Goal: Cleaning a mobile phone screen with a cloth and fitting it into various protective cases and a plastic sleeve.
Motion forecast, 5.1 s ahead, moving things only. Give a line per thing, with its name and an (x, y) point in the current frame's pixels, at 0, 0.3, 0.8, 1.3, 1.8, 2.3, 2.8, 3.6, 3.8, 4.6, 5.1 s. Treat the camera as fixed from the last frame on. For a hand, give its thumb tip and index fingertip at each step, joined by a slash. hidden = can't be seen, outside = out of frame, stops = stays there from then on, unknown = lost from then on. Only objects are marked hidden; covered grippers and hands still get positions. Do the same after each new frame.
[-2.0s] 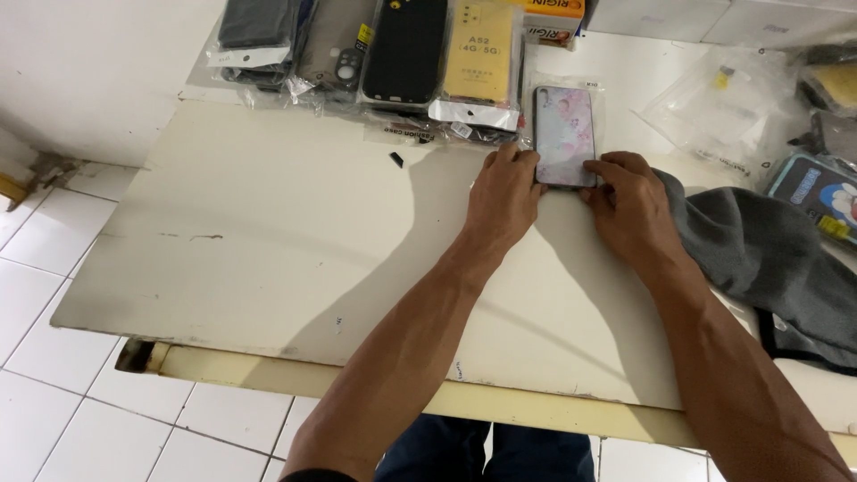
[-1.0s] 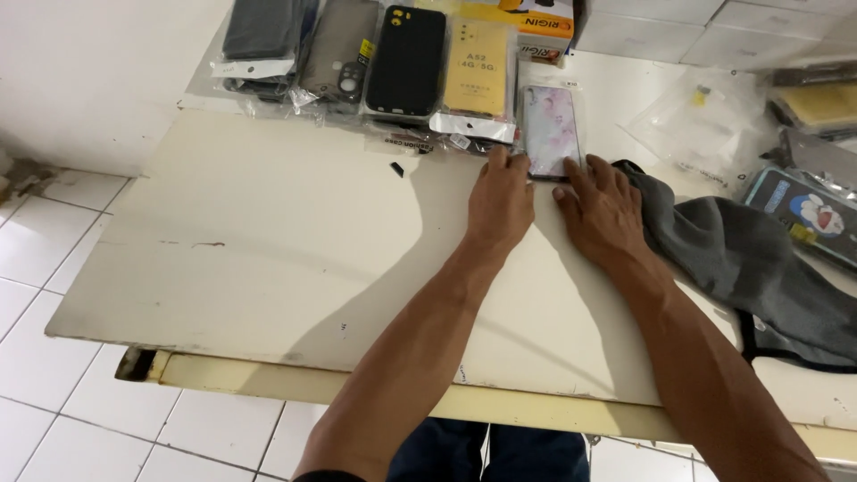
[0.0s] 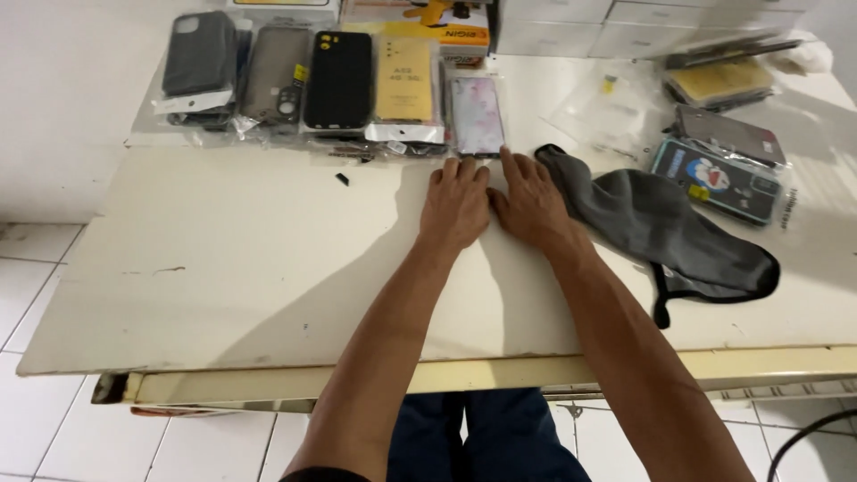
black and teal Doraemon phone case: (715, 179) (715, 179) (715, 179) (707, 178) (658, 102) (557, 131) (536, 112) (487, 103) (463, 108) (528, 170) (526, 175)
clear plastic sleeve with barcode: (722, 183) (722, 183) (722, 183) (707, 181) (656, 109) (554, 138) (535, 118) (488, 110) (464, 113) (517, 175) (516, 181)
left hand: (478, 193)/(483, 182) (481, 190)/(483, 187) (483, 190)/(481, 174) (478, 190)/(481, 184) (489, 182)/(490, 175) (519, 166)/(511, 157) (504, 162)/(502, 149) (518, 143)/(468, 107) (459, 118)/(501, 131) (489, 153)/(533, 193) (486, 150)/(526, 198)
right hand: (491, 191)/(503, 148) (561, 172)/(551, 158) (689, 186)/(730, 153) (697, 189)/(742, 167) (660, 105)/(673, 104) (562, 128)/(563, 124) (531, 183)/(533, 163) (508, 198)/(515, 165) (502, 204)/(496, 178) (608, 123)/(604, 118) (615, 126)/(616, 120)

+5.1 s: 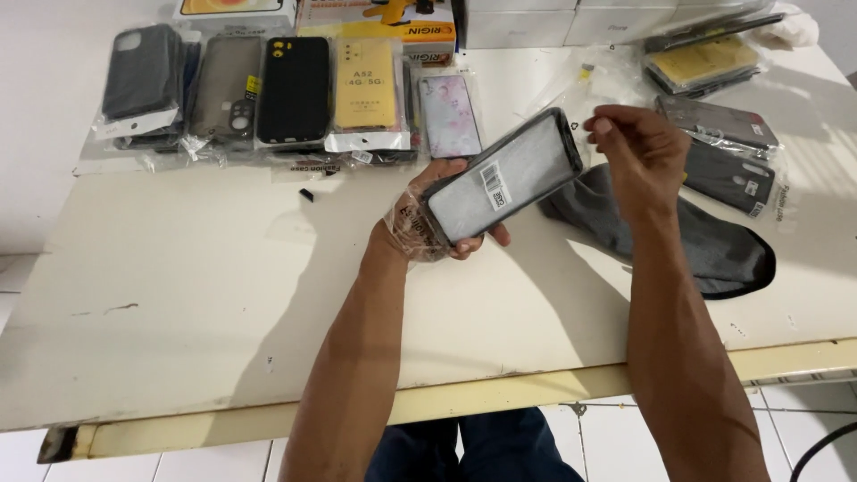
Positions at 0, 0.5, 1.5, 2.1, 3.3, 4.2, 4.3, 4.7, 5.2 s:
black and teal Doraemon phone case: (502, 178) (502, 190) (529, 156) (539, 153) (637, 136) (622, 110) (601, 100) (552, 99) (472, 137)
clear plastic sleeve with barcode: (491, 185) (491, 194) (518, 158) (529, 158) (514, 154) (511, 183) (516, 190) (464, 118) (464, 118)
left hand: (456, 154)/(503, 203) (465, 166)/(506, 219) (458, 158)/(460, 161) (455, 154)/(460, 160) (449, 158)/(456, 156) (445, 164)/(450, 168) (452, 167)/(453, 167) (471, 169)/(432, 134) (444, 125)/(438, 126)
right hand: (593, 119)/(594, 112) (578, 152)/(568, 138) (600, 135)/(595, 133) (617, 132)/(610, 130) (709, 121)/(696, 122) (672, 121)/(677, 120) (646, 121)/(653, 119) (593, 133)/(616, 113) (533, 155)/(538, 137)

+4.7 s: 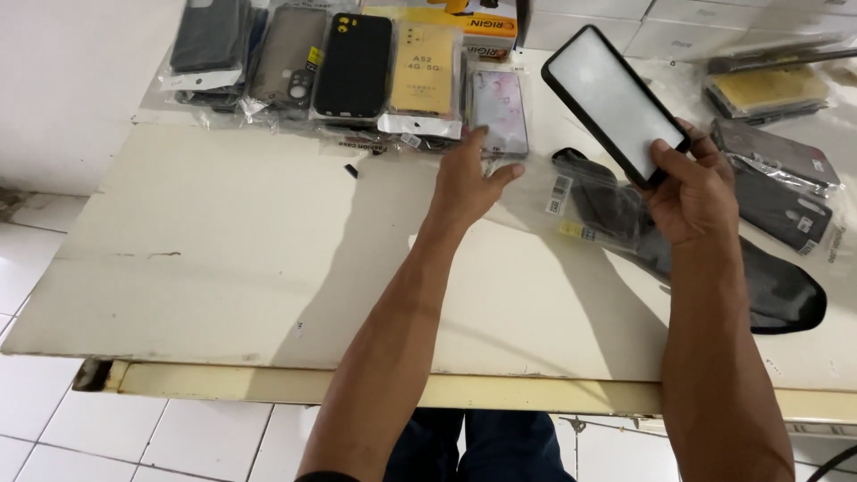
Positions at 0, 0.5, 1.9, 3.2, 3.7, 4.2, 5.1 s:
black and teal Doraemon phone case: (616, 106) (531, 134) (489, 161) (514, 231) (519, 254) (535, 269) (545, 274)
gray cloth with black trim: (696, 254) (696, 254) (696, 254) (722, 257) (760, 270) (764, 274) (768, 281)
left hand: (523, 166)/(486, 127) (509, 117)/(499, 118) (482, 123)/(474, 117) (524, 197)/(517, 189) (521, 223)/(506, 182) (535, 232)/(521, 198) (538, 241)/(524, 203)
right hand: (655, 145)/(682, 128) (592, 159)/(598, 143) (596, 158)/(609, 143) (565, 208)/(576, 177) (617, 199)/(617, 182) (611, 195)/(611, 188) (611, 197)/(602, 183)

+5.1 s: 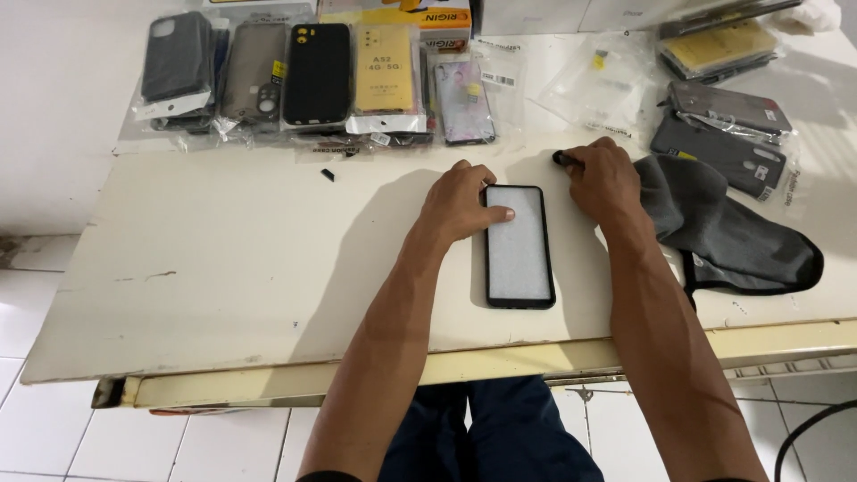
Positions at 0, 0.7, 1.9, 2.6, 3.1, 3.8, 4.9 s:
black and teal Doraemon phone case: (518, 246) (519, 242) (516, 218) (518, 224) (495, 228) (501, 239) (498, 242)
gray cloth with black trim: (710, 224) (712, 226) (710, 226) (715, 229) (719, 229) (691, 228) (678, 252)
left hand: (508, 217)/(492, 182) (507, 214)/(492, 183) (505, 189)/(496, 187) (546, 286)/(517, 239) (477, 279)/(446, 221) (503, 302)/(486, 265) (497, 302)/(485, 262)
right hand: (577, 166)/(567, 155) (575, 172)/(566, 161) (569, 176)/(563, 169) (570, 177)/(566, 169) (570, 175)/(565, 168) (516, 194)/(514, 187) (522, 241)/(514, 238)

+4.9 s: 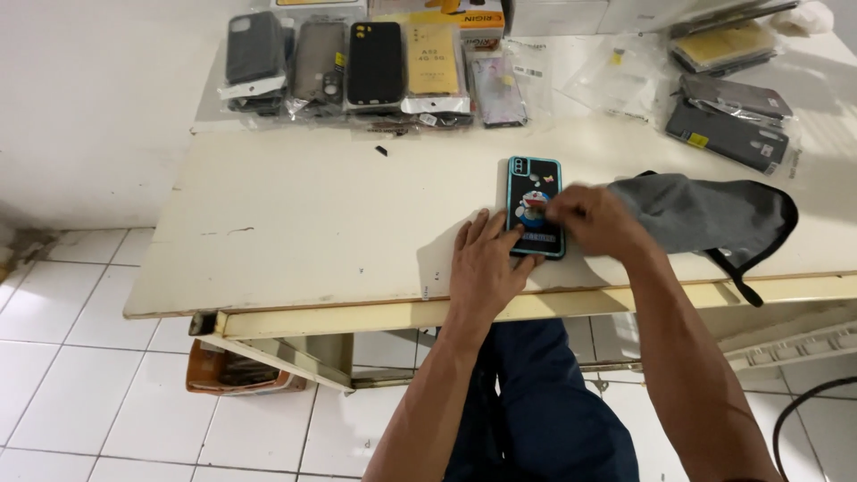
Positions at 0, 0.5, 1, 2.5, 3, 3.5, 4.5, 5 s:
gray cloth with black trim: (696, 214) (679, 211) (677, 208) (713, 205) (690, 206) (690, 210) stops
left hand: (534, 261)/(522, 227) (538, 258)/(525, 227) (547, 265)/(520, 226) (545, 263)/(532, 227) (545, 263)/(532, 228) (546, 261)/(529, 222) (547, 259)/(516, 208) (544, 259)/(524, 222)
right hand: (553, 212)/(546, 210) (517, 155)/(514, 152) (509, 180)/(502, 177) (567, 152)/(567, 145) (528, 159)/(526, 152) (539, 194)/(529, 184) (523, 191)/(517, 184) (545, 156)/(540, 155)

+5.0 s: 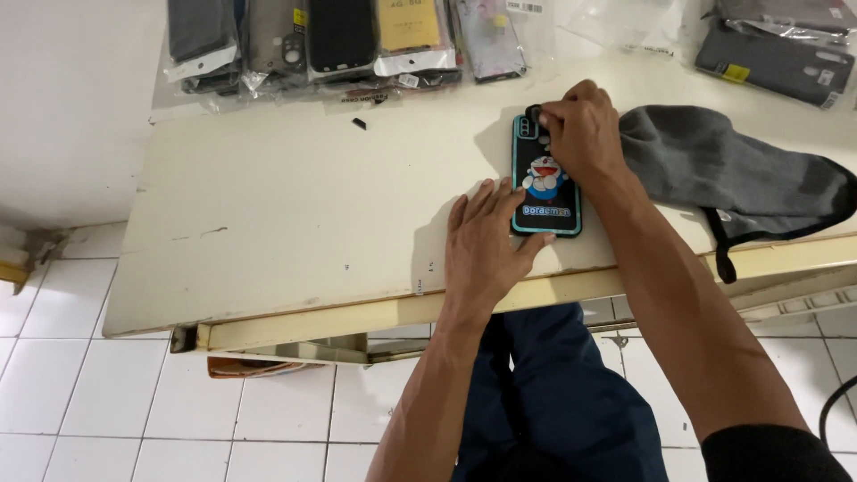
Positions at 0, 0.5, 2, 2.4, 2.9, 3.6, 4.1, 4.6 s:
gray cloth with black trim: (727, 167) (723, 175) (765, 171) (767, 166) (730, 177) (726, 169) (733, 168) (729, 176)
left hand: (550, 237)/(526, 195) (549, 238)/(522, 191) (551, 242)/(534, 199) (554, 242)/(536, 199) (552, 245)/(530, 209) stops
right hand: (548, 110)/(541, 110) (539, 175)/(534, 170) (596, 176)/(594, 166) (592, 121)/(587, 108) (549, 210)/(537, 203) (534, 125)/(533, 120) (561, 111)/(560, 111) (548, 162)/(549, 159)

